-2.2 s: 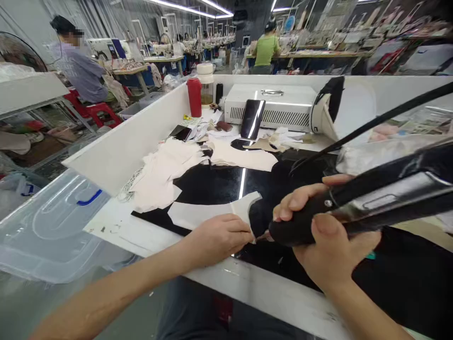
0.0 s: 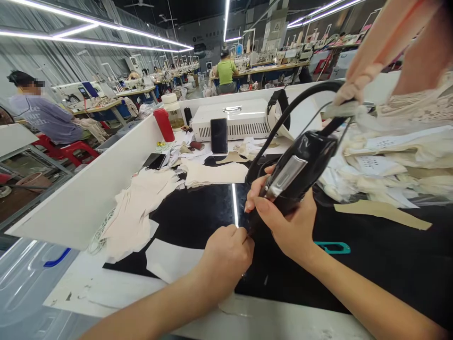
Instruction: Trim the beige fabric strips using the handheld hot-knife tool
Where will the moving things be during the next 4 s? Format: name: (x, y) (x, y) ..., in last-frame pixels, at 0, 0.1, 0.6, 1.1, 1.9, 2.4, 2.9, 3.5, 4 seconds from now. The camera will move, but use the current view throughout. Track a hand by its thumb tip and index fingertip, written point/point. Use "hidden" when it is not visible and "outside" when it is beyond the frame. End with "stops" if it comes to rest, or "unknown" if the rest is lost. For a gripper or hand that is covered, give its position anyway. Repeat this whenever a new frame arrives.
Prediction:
black handheld hot-knife tool: (296, 177) (293, 175) (293, 175) (300, 172) (300, 173) (306, 175) (301, 175) (308, 179) (317, 183)
left hand: (239, 236)/(243, 255) (242, 236)/(244, 254) (241, 234)/(242, 246) (243, 236)/(241, 251) (247, 238)/(245, 246) (245, 237)/(243, 246) (245, 238)/(243, 245) (246, 236)/(242, 246) (239, 245)/(237, 251)
right hand: (245, 194)/(265, 177) (245, 193)/(264, 179) (247, 193)/(263, 181) (254, 189)/(270, 172) (254, 191)/(269, 179) (260, 191)/(274, 180) (253, 191)/(269, 176) (259, 195)/(277, 187) (263, 202)/(282, 189)

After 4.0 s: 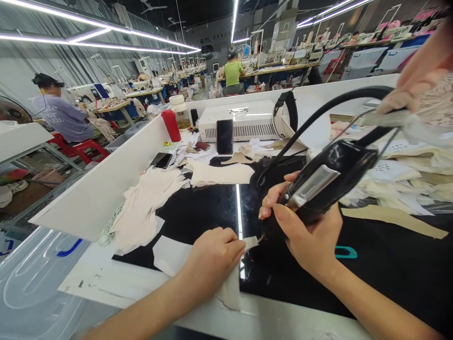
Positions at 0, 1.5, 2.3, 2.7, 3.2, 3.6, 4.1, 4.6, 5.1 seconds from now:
black handheld hot-knife tool: (323, 184) (333, 198) (307, 179) (321, 179) (317, 178) (316, 187) (328, 188) (334, 193) (348, 220)
beige fabric piece: (203, 261) (209, 260) (209, 259) (208, 259) (207, 258) (207, 258) (206, 258) (206, 249) (213, 245)
left hand: (242, 244)/(241, 251) (256, 259)/(244, 260) (260, 265)/(248, 254) (256, 262)/(247, 252) (257, 263)/(247, 252) (254, 262)/(250, 243) (256, 261)/(247, 253) (228, 253)/(242, 248) (222, 257)/(241, 256)
right hand: (269, 201)/(288, 190) (275, 206)/(296, 187) (257, 197)/(276, 180) (269, 193)/(289, 176) (265, 192)/(285, 176) (263, 204)/(280, 186) (275, 201)/(292, 184) (272, 208)/(292, 190) (280, 231)/(301, 207)

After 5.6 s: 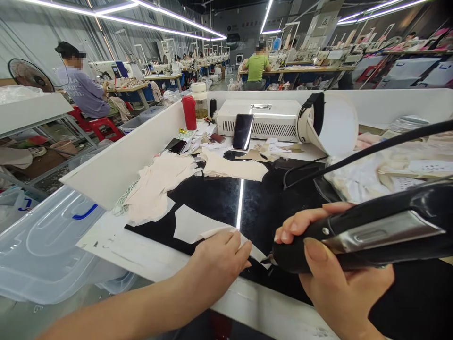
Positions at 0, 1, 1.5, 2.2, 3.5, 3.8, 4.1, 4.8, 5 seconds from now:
black handheld hot-knife tool: (379, 231) (336, 202) (333, 190) (322, 189) (310, 180) (305, 178) (309, 166) (350, 215) (350, 217)
left hand: (247, 260)/(242, 249) (263, 289)/(255, 248) (265, 288)/(254, 249) (255, 288)/(253, 251) (247, 283)/(252, 250) (246, 271)/(247, 246) (203, 243)/(226, 243) (213, 255)/(227, 256) (214, 257)/(225, 263)
right hand: (299, 234)/(323, 212) (283, 201)/(311, 186) (275, 193)/(301, 180) (268, 193)/(290, 183) (260, 185)/(282, 176) (259, 184)/(280, 178) (266, 172)/(287, 166) (287, 225)/(304, 203) (283, 225)/(300, 204)

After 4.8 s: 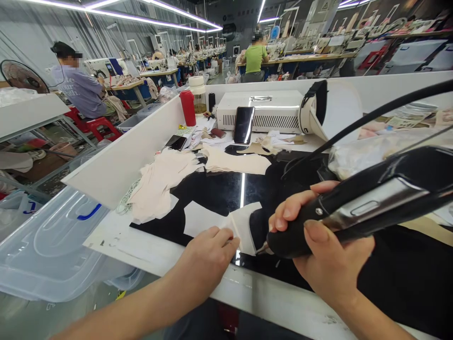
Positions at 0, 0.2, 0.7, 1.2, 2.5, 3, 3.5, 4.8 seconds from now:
black handheld hot-knife tool: (365, 203) (364, 205) (367, 206) (358, 214) (322, 202) (318, 192) (332, 212) (334, 187)
beige fabric piece: (225, 224) (224, 224) (219, 229) (219, 226) (221, 227) (221, 227) (222, 237) (223, 237)
left hand: (219, 249)/(233, 250) (220, 251)/(231, 257) (252, 261)/(257, 264) (251, 258)/(252, 253) (247, 261)/(253, 251) (254, 265)/(252, 254) (263, 275)/(254, 263) (241, 260)/(243, 252)
right hand: (297, 216)/(313, 193) (292, 217)/(309, 194) (297, 219)/(310, 197) (298, 220)/(314, 196) (280, 199)/(302, 183) (270, 191)/(292, 176) (286, 213)/(308, 192) (275, 195)/(291, 183)

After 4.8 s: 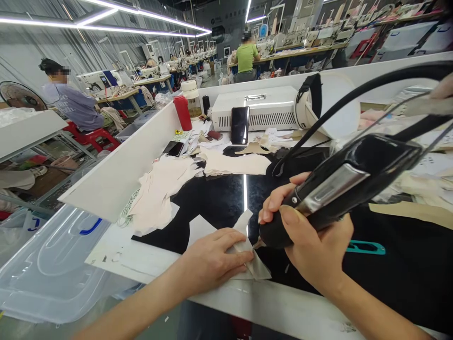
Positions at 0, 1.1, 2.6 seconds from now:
black handheld hot-knife tool: (338, 188) (339, 190) (308, 174)
beige fabric piece: (228, 244) (240, 266) (246, 266)
left hand: (248, 266)/(250, 257) (244, 250)/(247, 246) (241, 254)/(247, 250)
right hand: (277, 200)/(292, 185) (277, 209)/(292, 185) (255, 186)/(277, 171)

